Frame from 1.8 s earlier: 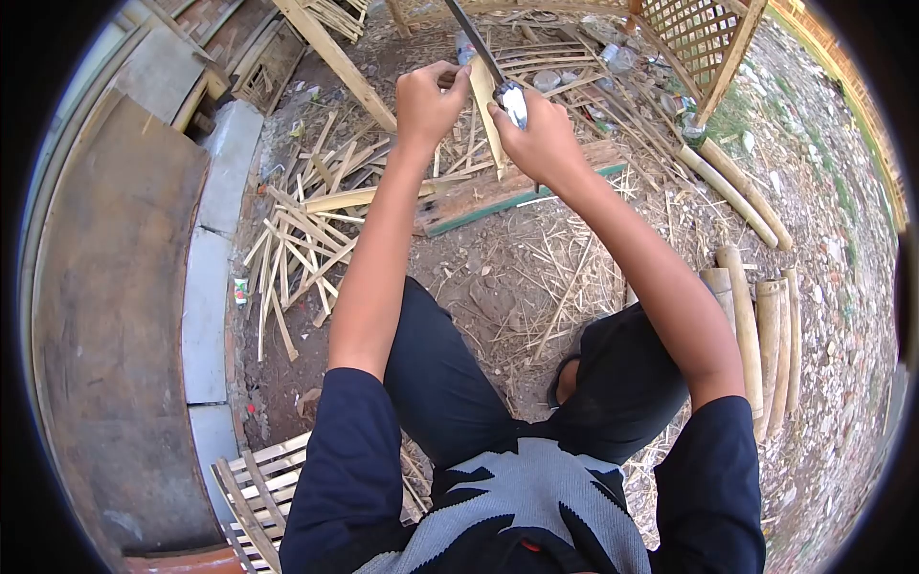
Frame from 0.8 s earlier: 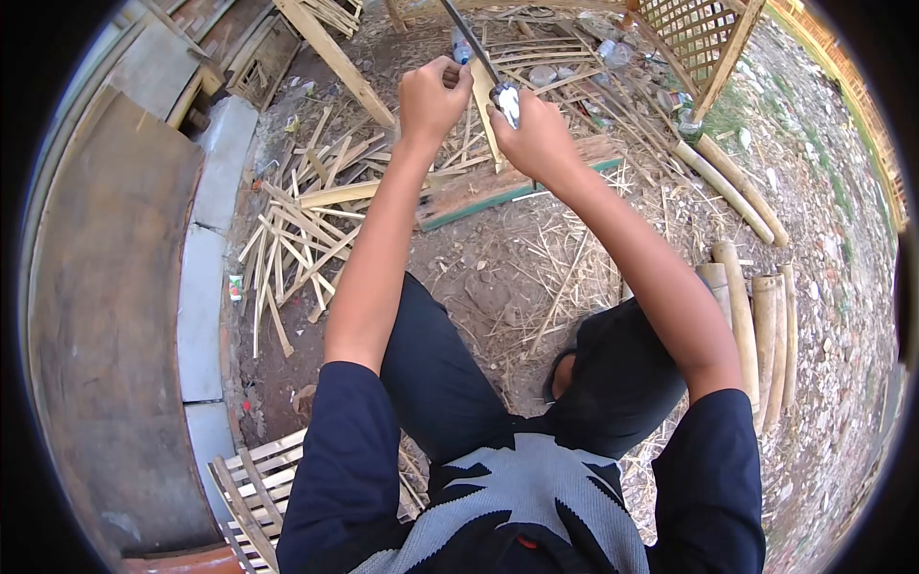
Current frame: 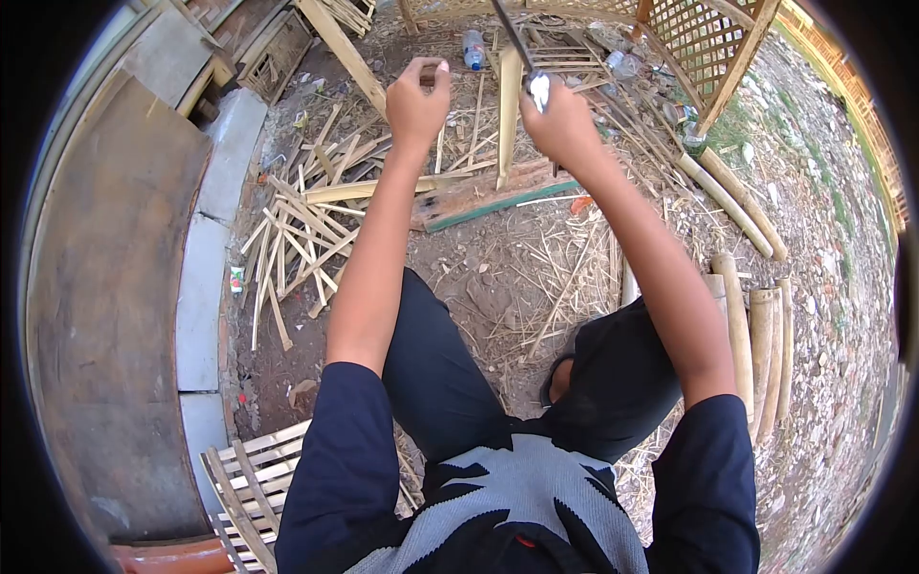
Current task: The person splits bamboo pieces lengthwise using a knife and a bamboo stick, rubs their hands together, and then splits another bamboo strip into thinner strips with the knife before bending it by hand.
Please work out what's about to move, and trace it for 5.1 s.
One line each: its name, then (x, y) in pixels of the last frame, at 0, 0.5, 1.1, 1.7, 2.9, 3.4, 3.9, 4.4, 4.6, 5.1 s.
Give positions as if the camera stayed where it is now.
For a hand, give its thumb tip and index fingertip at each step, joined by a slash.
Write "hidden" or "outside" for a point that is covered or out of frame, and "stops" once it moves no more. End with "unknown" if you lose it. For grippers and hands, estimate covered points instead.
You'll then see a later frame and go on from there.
long knife with white-wrapped handle: (530, 69) (530, 65) (512, 58) (523, 74) (519, 53) (491, 106) (504, 102) (512, 108) (510, 106) (503, 39)
flat bamboo strip: (508, 115) (510, 117) (499, 98) (506, 117) (487, 73) (485, 122) (493, 125) (498, 130) (495, 130) (489, 87)
left hand: (445, 68)/(441, 68) (472, 77)/(469, 90) (557, 92)/(557, 107) (568, 112)/(568, 125) (516, 89)/(545, 120) (487, 100)/(471, 96) (485, 100)/(478, 102) (493, 103)/(487, 104) (489, 98)/(483, 101) (451, 110)/(437, 106)
right hand: (522, 94)/(542, 98) (523, 95)/(541, 102) (504, 89)/(523, 96) (518, 110)/(536, 116) (509, 85)/(541, 96) (488, 132)/(509, 135) (494, 126)/(512, 134) (505, 136)/(528, 135) (504, 137)/(526, 132) (496, 66)/(524, 80)

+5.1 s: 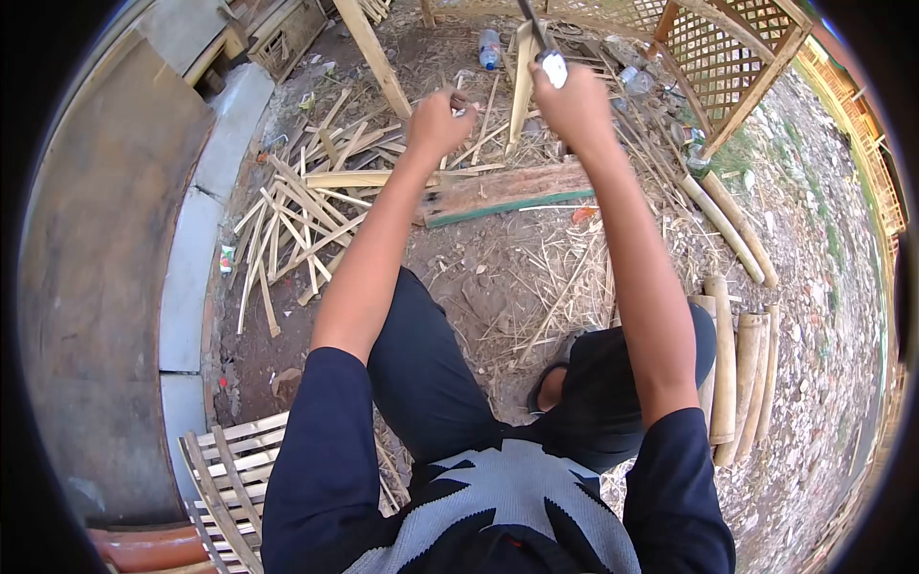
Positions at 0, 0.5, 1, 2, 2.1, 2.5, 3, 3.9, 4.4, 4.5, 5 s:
long knife with white-wrapped handle: (543, 44) (548, 85) (523, 131) (516, 89) (520, 81) (504, 83) (522, 82) (506, 90) (511, 87) (512, 85) (496, 83)
flat bamboo strip: (521, 90) (525, 118) (508, 131) (500, 123) (502, 121) (496, 120) (507, 111) (498, 106) (497, 117) stops
left hand: (475, 108)/(460, 102) (470, 106)/(459, 106) (455, 108)/(448, 113) (502, 86)/(492, 82) (502, 79)/(494, 74) (485, 66)/(478, 66) (449, 74)/(439, 82) (499, 84)/(483, 81) (496, 69)/(487, 70) (494, 63)/(486, 65) (483, 63)/(468, 70)
right hand: (533, 71)/(556, 88) (539, 111)/(557, 126) (515, 157)/(534, 167) (514, 110)/(546, 124) (519, 98)/(553, 113) (504, 117)/(531, 119) (514, 106)/(537, 116) (502, 115)/(531, 124) (508, 111)/(538, 122) (510, 108)/(538, 119) (494, 117)/(520, 123)

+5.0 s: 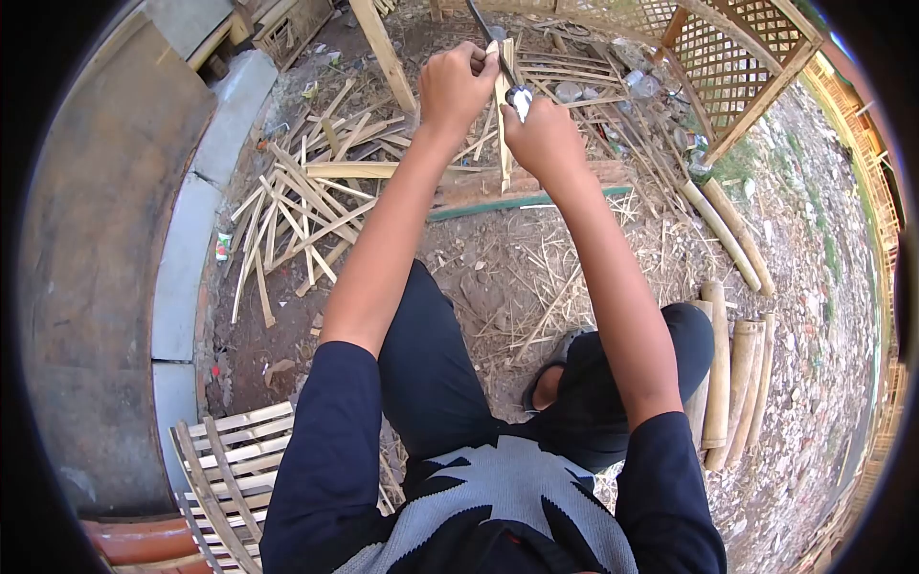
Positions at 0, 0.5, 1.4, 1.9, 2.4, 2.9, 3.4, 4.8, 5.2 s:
long knife with white-wrapped handle: (510, 79) (540, 77) (546, 55) (530, 81) (524, 121) (513, 111) (522, 110) (502, 61) (503, 120)
flat bamboo strip: (504, 116) (520, 124) (523, 105) (510, 110) (507, 129) (503, 126) (498, 134) (490, 108) (493, 145)
left hand: (498, 58)/(481, 64) (529, 66)/(516, 68) (482, 101)/(458, 110) (471, 87)/(454, 100) (453, 65)/(446, 88) (508, 87)/(487, 92) (518, 79)/(500, 83) (445, 53)/(434, 79) (420, 47)/(421, 76)
right hand: (506, 113)/(530, 120) (532, 99)/(562, 128) (535, 80)/(559, 100) (524, 105)/(549, 116) (517, 148)/(538, 157) (511, 137)/(535, 146) (516, 131)/(542, 140) (500, 85)/(530, 98) (497, 143)/(521, 153)

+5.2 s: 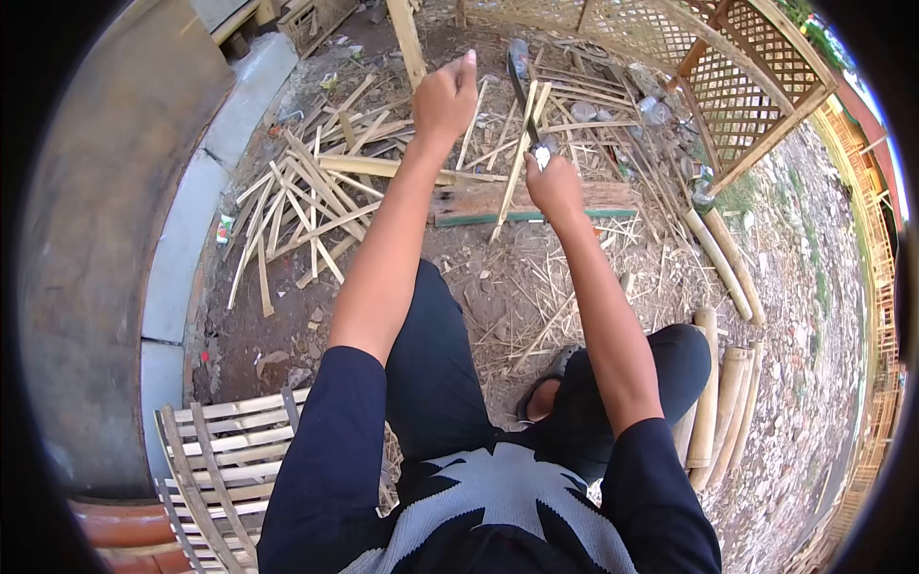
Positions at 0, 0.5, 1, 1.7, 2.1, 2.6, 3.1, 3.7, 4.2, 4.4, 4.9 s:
long knife with white-wrapped handle: (533, 135) (543, 88) (571, 84) (530, 89) (520, 126) (514, 149) (500, 136) (516, 118) (537, 130) (565, 98) (516, 143)
flat bamboo strip: (520, 158) (526, 102) (545, 99) (514, 100) (505, 125) (508, 136) (496, 133) (501, 124) (525, 123) (545, 85) (510, 138)
left hand: (471, 53)/(464, 82) (467, 56)/(463, 82) (474, 58)/(465, 92) (448, 57)/(450, 84) (462, 64)/(453, 92) (461, 50)/(459, 78) (500, 77)/(473, 83) (504, 48)/(482, 58) (511, 64)/(491, 71) (490, 53)/(473, 65) (534, 96)/(510, 78)
right hand: (525, 156)/(545, 169) (535, 113)/(560, 129) (561, 106)/(577, 124) (522, 111)/(548, 130) (511, 147)/(532, 159) (504, 171)/(529, 177) (495, 162)/(519, 170) (511, 137)/(537, 151) (531, 148)/(555, 160) (554, 119)/(577, 138) (511, 162)/(531, 166)

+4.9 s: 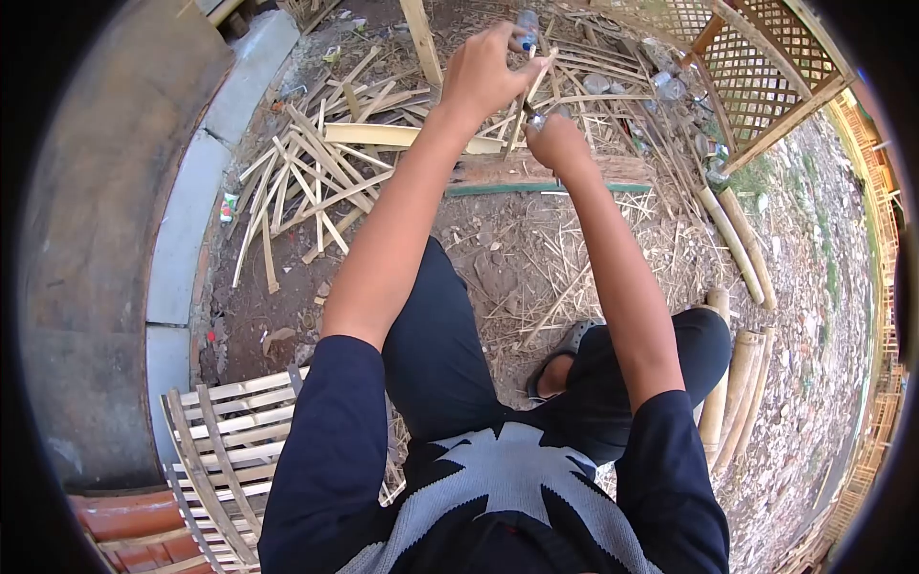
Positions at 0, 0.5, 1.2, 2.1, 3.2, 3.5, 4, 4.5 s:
long knife with white-wrapped handle: (528, 110) (530, 124) (528, 123) (522, 119) (526, 126) (511, 134) (538, 93) (549, 101)
flat bamboo strip: (523, 105) (518, 105) (519, 100) (516, 97) (529, 93) (510, 105) (535, 55) (550, 63)
left hand: (549, 60)/(523, 41) (509, 37)/(501, 36) (502, 13)/(489, 15) (529, 38)/outside (506, 25)/(483, 2) (541, 60)/(511, 38) outside outside
right hand: (524, 129)/(545, 134) (522, 147)/(546, 149) (521, 151)/(545, 160) (514, 138)/(536, 144) (515, 144)/(535, 149) (502, 156)/(525, 159) (526, 119)/(550, 129) (546, 120)/(569, 136)

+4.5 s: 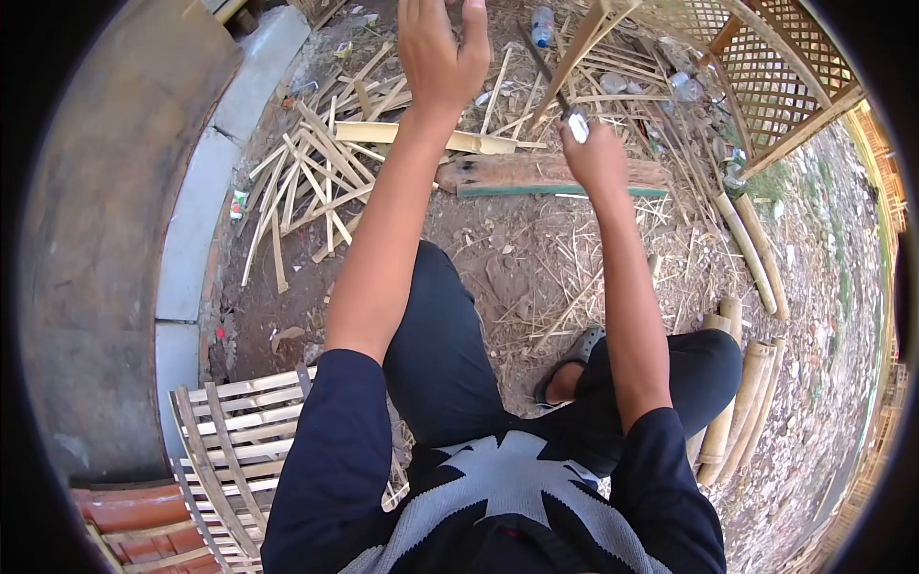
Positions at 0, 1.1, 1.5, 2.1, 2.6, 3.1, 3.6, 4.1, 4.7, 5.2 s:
long knife with white-wrapped handle: (564, 105) (536, 143) (535, 152) (530, 185) (536, 156) (525, 164) (534, 171) (540, 137) (527, 158) (525, 179)
flat bamboo strip: (566, 65) (537, 99) (530, 100) (527, 120) (535, 90) (525, 99) (534, 109) (558, 76) (525, 101) (513, 107)
left hand: outside (545, 59)/(517, 60) (521, 50)/(504, 57) (519, 61)/(505, 68) (534, 27)/(520, 21) (528, 50)/(511, 51) (536, 77)/(519, 90) (537, 22)/(505, 12) (532, 43)/(511, 48) (504, 62)/(496, 76)
right hand: (561, 126)/(584, 142) (527, 161)/(547, 167) (531, 175)/(551, 180) (524, 203)/(544, 209) (530, 176)/(547, 186) (520, 185)/(536, 191) (527, 187)/(545, 193) (531, 164)/(549, 173) (523, 177)/(541, 185) (521, 203)/(540, 205)

